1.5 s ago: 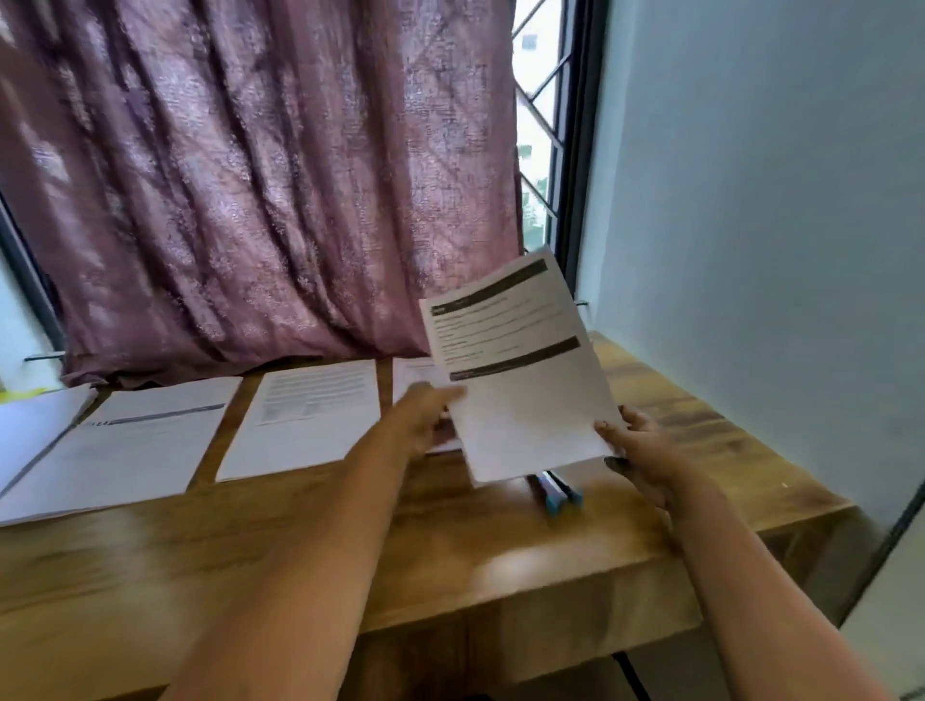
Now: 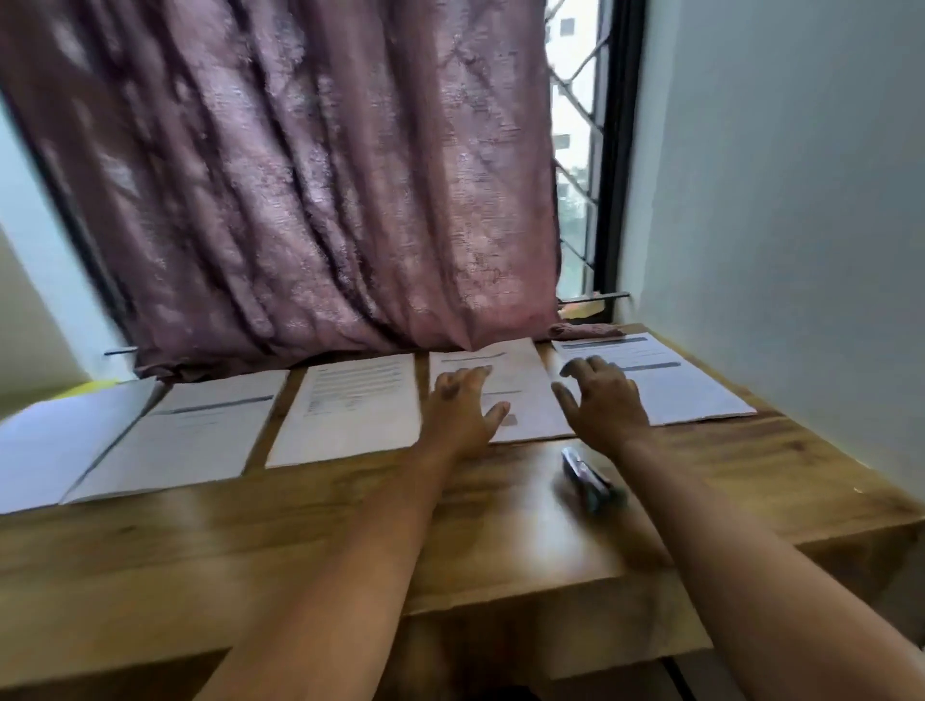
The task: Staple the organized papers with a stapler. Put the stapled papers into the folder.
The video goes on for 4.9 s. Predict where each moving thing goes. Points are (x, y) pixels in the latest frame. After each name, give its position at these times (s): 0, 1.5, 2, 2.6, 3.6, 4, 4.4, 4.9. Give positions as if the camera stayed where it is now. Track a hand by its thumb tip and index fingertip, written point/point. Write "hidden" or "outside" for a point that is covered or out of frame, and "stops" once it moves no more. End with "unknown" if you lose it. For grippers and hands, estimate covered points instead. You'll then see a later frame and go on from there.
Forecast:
yellow patterned plastic folder: (81, 389) (81, 389) outside outside outside outside outside outside
left hand: (505, 401)/(487, 364) outside outside outside outside outside (155, 603)/(137, 567) (157, 604)/(137, 563)
right hand: (557, 386)/(567, 377) (1, 502)/(25, 494) (7, 500)/(36, 495) outside/(42, 491) outside (208, 557)/(199, 531) (167, 606)/(191, 565) (195, 534)/(206, 540)

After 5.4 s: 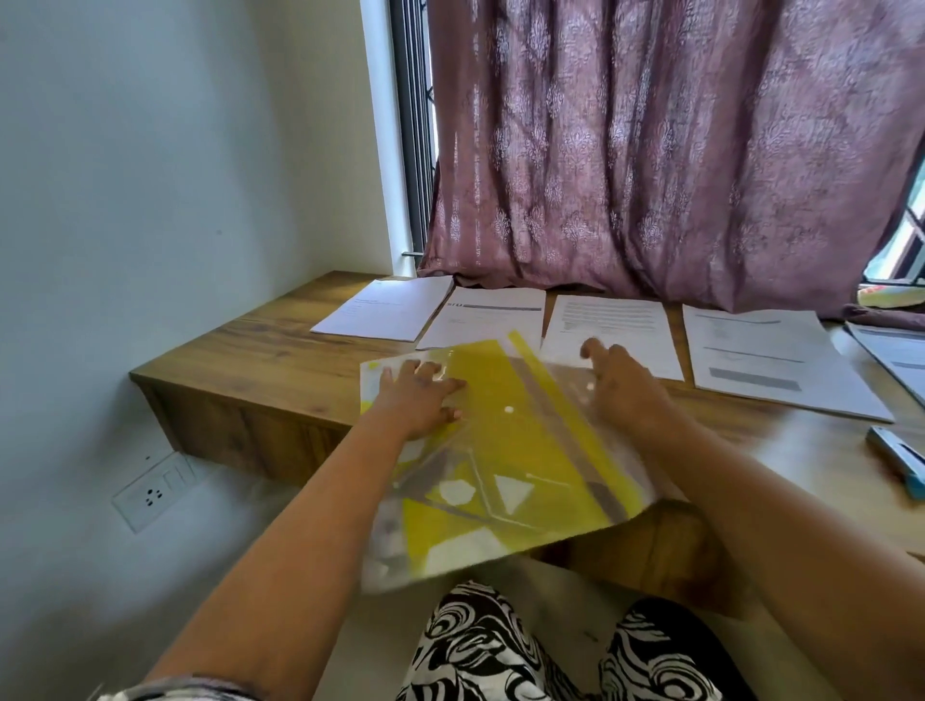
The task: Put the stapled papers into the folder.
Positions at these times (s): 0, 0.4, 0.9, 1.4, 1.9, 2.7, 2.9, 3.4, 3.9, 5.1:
yellow patterned plastic folder: (488, 455) (464, 436) (454, 440) (457, 451) (458, 448) (458, 438) (458, 438) (390, 397) (391, 380) (409, 373)
mostly blank white paper set: (386, 306) (386, 306) (386, 306) (386, 306) (387, 298) (452, 301) (524, 312) (517, 370) (549, 387) (446, 368)
left hand: (459, 408)/(461, 380) (475, 413)/(438, 387) (402, 347)/(380, 339) (368, 313)/(316, 297) (332, 305)/(330, 295) (379, 313)/(396, 317) (429, 396)/(423, 370) (442, 417)/(409, 384) (415, 382)/(412, 375) (452, 363)/(452, 365)
right hand: (597, 380)/(586, 355) (568, 405)/(554, 406) (494, 362)/(484, 347) (469, 361)/(463, 338) (469, 364)/(462, 339) (503, 318)/(498, 316) (569, 347)/(566, 348) (562, 400)/(566, 400) (597, 390)/(608, 382) (471, 387)/(462, 381)

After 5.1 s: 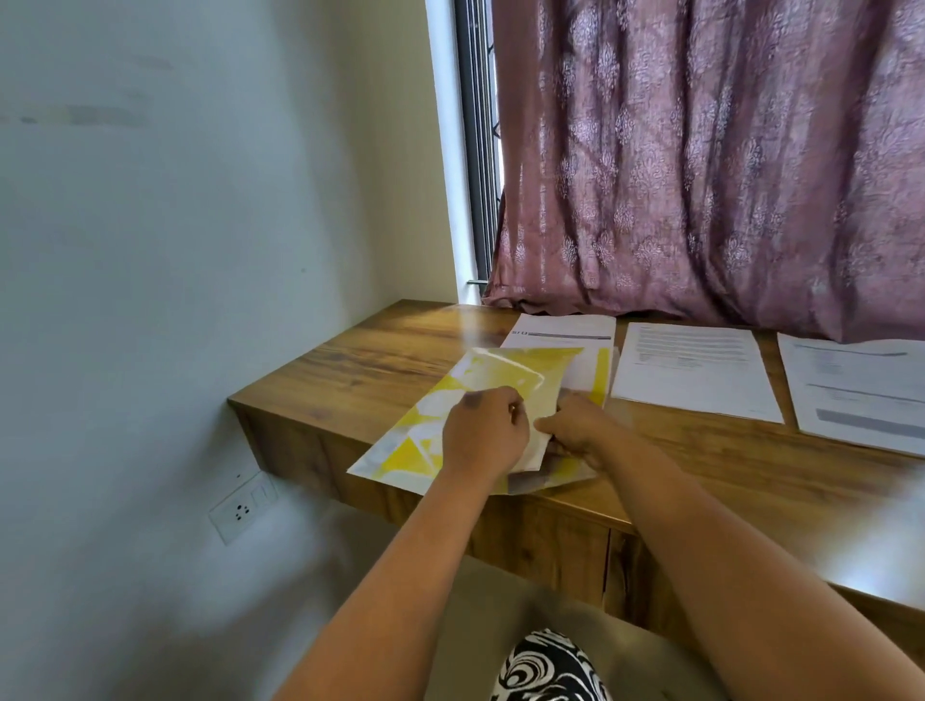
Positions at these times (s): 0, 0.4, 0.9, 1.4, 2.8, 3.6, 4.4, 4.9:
yellow patterned plastic folder: (477, 412) (479, 429) (468, 423) (488, 434) (507, 422) (460, 429) (462, 415) (463, 401)
mostly blank white paper set: (513, 405) (483, 415) (464, 414) hidden hidden hidden hidden hidden
paper set with sru logo: (561, 335) (561, 335) (561, 335) (561, 335) (577, 228) (643, 373) (657, 417) (631, 421)
left hand: (520, 401)/(520, 402) (390, 419)/(377, 418) (378, 418)/(380, 415) (474, 359)/(472, 355) (532, 227)/(529, 225) (510, 405)/(497, 404) (520, 449)/(507, 419) (484, 395)/(485, 409)
right hand: (539, 425)/(530, 418) (526, 435)/(533, 416) (493, 429)/(518, 411) (613, 359)/(603, 354) (608, 305)/(630, 280) (681, 406)/(686, 402) (710, 433)/(708, 413) (709, 440)/(692, 420)

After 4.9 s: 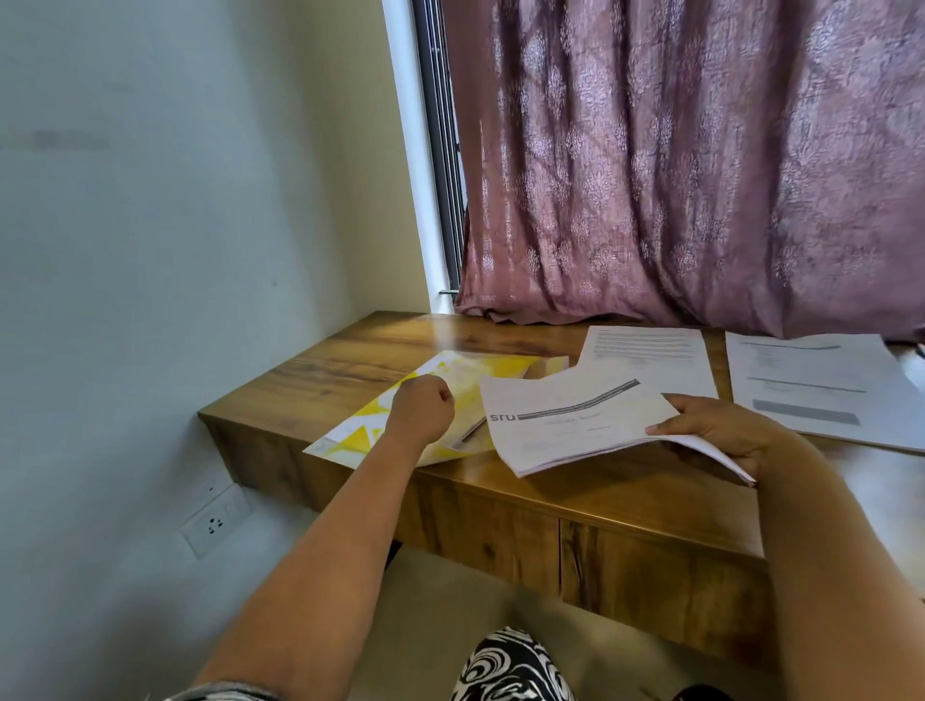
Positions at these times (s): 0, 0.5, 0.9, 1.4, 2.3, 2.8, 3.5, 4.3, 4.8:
yellow patterned plastic folder: (426, 405) (412, 407) (413, 412) (463, 435) (457, 439) (465, 441) (431, 451) stops
paper set with sru logo: (578, 416) (560, 392) (521, 406) (469, 422) (438, 425) hidden hidden hidden hidden
paper set with paragraph text: (650, 357) (650, 357) (650, 357) (650, 357) (650, 357) (650, 357) (650, 357) (620, 279) (553, 389)
left hand: (443, 397)/(444, 411) (440, 383)/(444, 388) (465, 386)/(467, 393) (442, 396)/(446, 410) (370, 425)/(373, 416) (374, 420)/(366, 411) (617, 361)/(581, 345) (588, 270)/(594, 270) (460, 363)/(482, 363)
right hand: (645, 430)/(634, 413) (617, 409)/(611, 394) (551, 404)/(573, 386) (516, 432)/(526, 421) (497, 420)/(518, 397) (606, 390)/(595, 384) (684, 385)/(687, 387) (699, 324)/(712, 334) (603, 404)/(603, 404)

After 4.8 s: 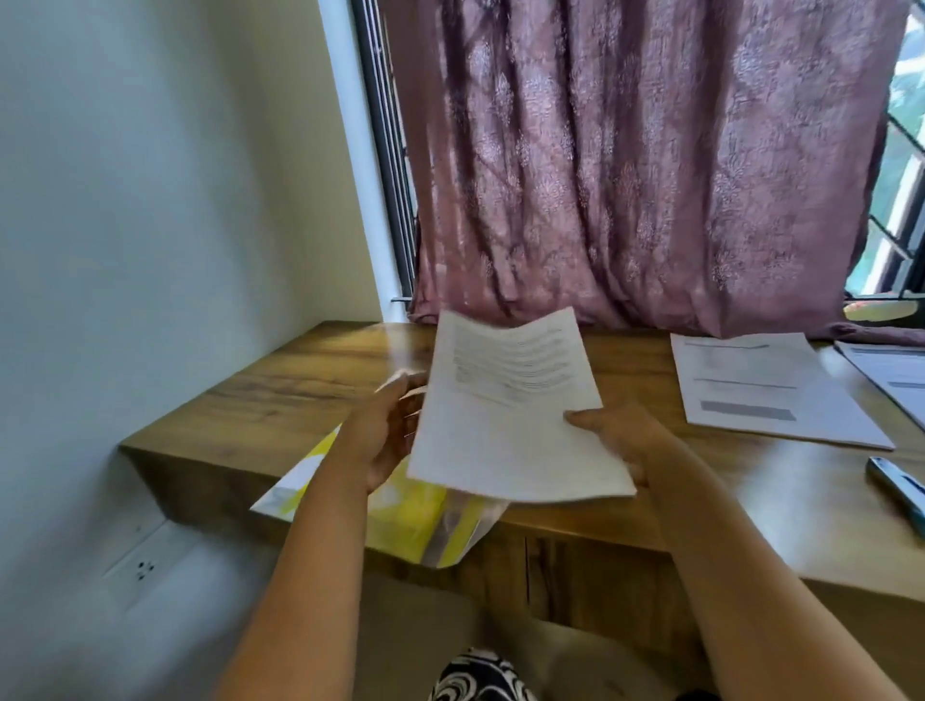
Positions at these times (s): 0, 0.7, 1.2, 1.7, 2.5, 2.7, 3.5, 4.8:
yellow patterned plastic folder: (390, 506) (401, 449) (392, 436) (395, 427) (415, 434) (420, 452) (415, 458) (400, 457)
paper set with paragraph text: (513, 408) (556, 407) (535, 424) (563, 451) (455, 432) (429, 435) (401, 438) hidden
left hand: (415, 384)/(439, 383) (424, 521)/(417, 472) (407, 436)/(410, 457) (394, 400)/(395, 427) (447, 420)/(449, 431) (425, 417)/(430, 425) (339, 436)/(323, 441) (733, 393)/(698, 385)
right hand: (563, 419)/(563, 418) (603, 438)/(598, 433) (591, 452)/(593, 457) (622, 468)/(625, 471) (474, 442)/(475, 441) (467, 440)/(487, 428) (445, 445)/(456, 443) (795, 419)/(816, 417)

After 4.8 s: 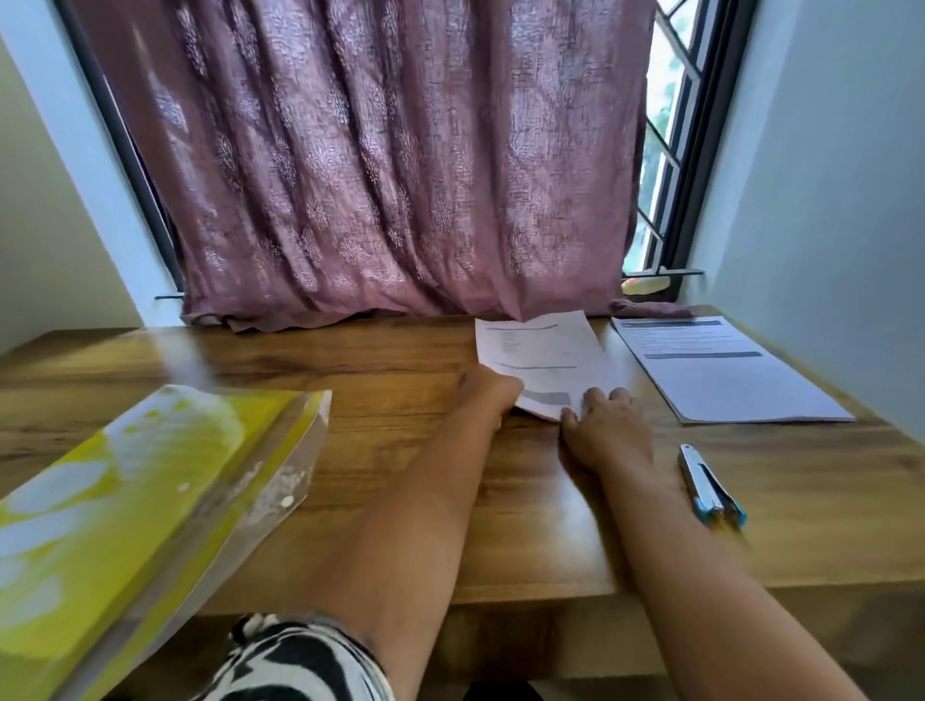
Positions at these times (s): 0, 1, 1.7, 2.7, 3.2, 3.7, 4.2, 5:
yellow patterned plastic folder: (130, 513) (130, 513) (130, 513) (120, 501) (87, 490) (41, 521) (149, 525) (163, 513)
paper set with thick grey bar: (546, 364) (451, 465) (241, 424) (307, 419) (318, 477) (247, 457) (166, 501) (137, 508)
left hand: (520, 384)/(493, 376) (369, 479)/(370, 467) (8, 540)/(21, 485) (119, 555)/(110, 531) (50, 490)/(17, 546) (73, 472)/(53, 527) (129, 487)/(124, 498) (77, 508)/(64, 474)
right hand: (572, 404)/(591, 398) (505, 457)/(540, 436) (295, 468)/(302, 457) (347, 466)/(350, 472) (384, 486)/(394, 497) (302, 456)/(319, 436) (191, 506)/(208, 500) (227, 480)/(237, 466)

